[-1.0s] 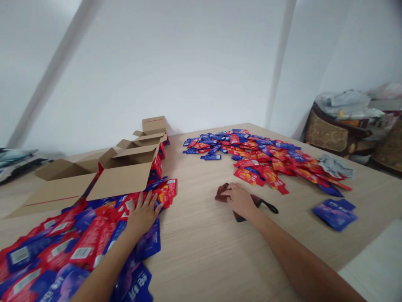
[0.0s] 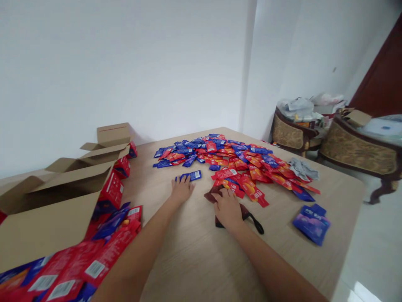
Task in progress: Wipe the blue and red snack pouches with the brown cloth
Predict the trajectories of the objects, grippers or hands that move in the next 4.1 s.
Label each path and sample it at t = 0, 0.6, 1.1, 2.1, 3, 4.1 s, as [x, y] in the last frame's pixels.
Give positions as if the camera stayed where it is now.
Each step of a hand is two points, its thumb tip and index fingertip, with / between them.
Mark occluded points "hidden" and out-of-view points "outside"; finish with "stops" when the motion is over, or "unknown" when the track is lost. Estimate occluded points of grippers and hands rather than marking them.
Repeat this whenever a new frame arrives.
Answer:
brown cloth: [226, 206] [200, 231] [200, 209] [220, 208] [215, 206] hidden
blue snack pouch: [190, 176] [179, 241] [183, 230] [194, 222] [186, 228] [181, 231]
left hand: [194, 185]/[190, 178] [190, 267]/[189, 242] [188, 267]/[186, 242] [181, 241]/[180, 222] [176, 223]/[180, 233] [175, 241]/[171, 247]
right hand: [216, 202]/[213, 195] [190, 237]/[182, 228] [197, 225]/[183, 211] [212, 212]/[207, 202] [215, 206]/[208, 193] unknown

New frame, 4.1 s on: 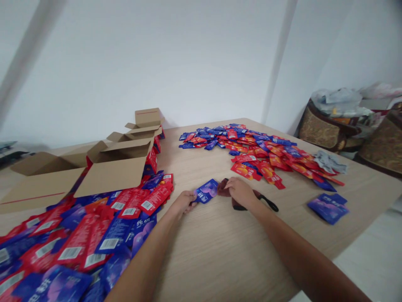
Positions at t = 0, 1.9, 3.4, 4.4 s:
brown cloth: hidden [220, 204] [219, 194] [225, 199]
red snack pouch: [246, 171] [246, 171] [215, 190] [219, 188]
left hand: [201, 197]/[198, 201] [152, 198]/[152, 201] [210, 202]/[208, 188] [212, 202]/[208, 182]

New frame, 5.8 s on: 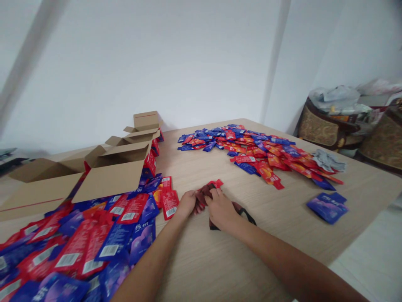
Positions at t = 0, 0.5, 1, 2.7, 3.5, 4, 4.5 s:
brown cloth: [217, 206] [221, 193] [220, 204] [233, 180] [233, 186] [215, 193] [223, 189]
red snack pouch: [209, 190] [205, 196] hidden [162, 195] stops
red snack pouch: hidden hidden hidden [218, 177] [211, 191] [204, 198] [210, 196]
right hand: [211, 205]/[207, 198] [218, 197]/[210, 188] [220, 204]/[207, 207] [233, 179]/[227, 168] [228, 187]/[223, 181] [215, 196]/[205, 185] [219, 192]/[211, 182]

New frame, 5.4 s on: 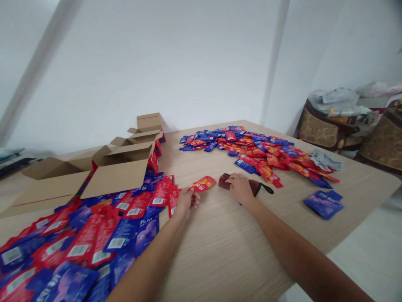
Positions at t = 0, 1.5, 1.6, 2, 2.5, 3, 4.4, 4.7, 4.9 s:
brown cloth: [237, 185] [244, 172] [245, 172] [225, 186] [235, 183] [234, 185] [235, 183] [226, 191] [220, 203]
blue snack pouch: [246, 166] hidden [234, 168] [210, 190] [213, 189] [213, 189] hidden [213, 194] [218, 185]
right hand: [233, 183]/[226, 182] [248, 171]/[245, 161] [249, 171]/[246, 160] [221, 187]/[215, 178] [230, 182]/[225, 176] [227, 187]/[221, 183] [229, 184]/[225, 178] [220, 193]/[215, 185] [213, 197]/[207, 193]

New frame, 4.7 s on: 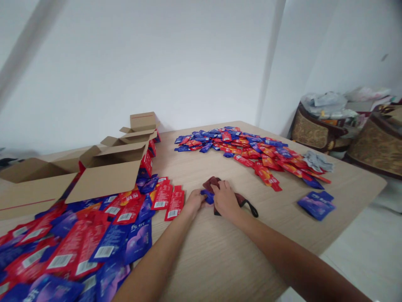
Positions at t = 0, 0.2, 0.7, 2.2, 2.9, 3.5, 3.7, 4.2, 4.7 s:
brown cloth: [222, 194] [216, 206] [230, 194] [222, 181] [217, 159] [230, 175] [234, 178] [226, 183] [226, 185]
blue snack pouch: [208, 196] [214, 187] [197, 180] [153, 185] stops
blue snack pouch: hidden hidden hidden hidden hidden [190, 175] [201, 186] [204, 186] [206, 187]
bunch of red and blue snack pouches: hidden hidden hidden [190, 142] [193, 142] [202, 157] [207, 159] stops
left hand: [210, 196]/[212, 193] [206, 194]/[207, 190] [193, 188]/[194, 183] [201, 165]/[193, 160] [200, 147]/[195, 143] [216, 181]/[207, 168] [208, 193]/[203, 177] [201, 199]/[199, 189] [205, 200]/[203, 189]
right hand: [215, 196]/[211, 187] [209, 201]/[202, 196] [223, 188]/[217, 188] [218, 177]/[213, 174] [213, 151]/[211, 147] [226, 168]/[222, 162] [236, 173]/[233, 165] [222, 181]/[216, 170] [220, 183]/[215, 179]

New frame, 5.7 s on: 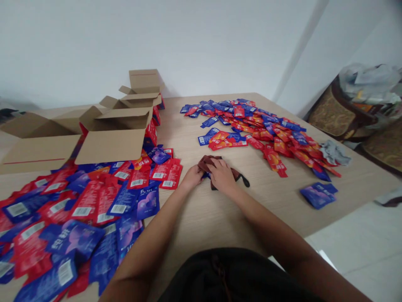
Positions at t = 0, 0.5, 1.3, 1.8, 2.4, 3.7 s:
brown cloth: [215, 169] [217, 172] [216, 167] [226, 167] [216, 172] [232, 164]
blue snack pouch: [205, 174] [207, 175] [203, 169] [208, 168] [203, 170] [210, 166]
left hand: [205, 172]/[207, 172] [206, 172]/[207, 174] [203, 164]/[206, 175] [204, 168]/[204, 175] [202, 168]/[202, 174] [204, 176]/[201, 160]
right hand: [212, 173]/[206, 164] [215, 171]/[209, 164] [215, 170]/[206, 159] [223, 166]/[215, 157] [217, 171]/[207, 162] [229, 163]/[223, 156]

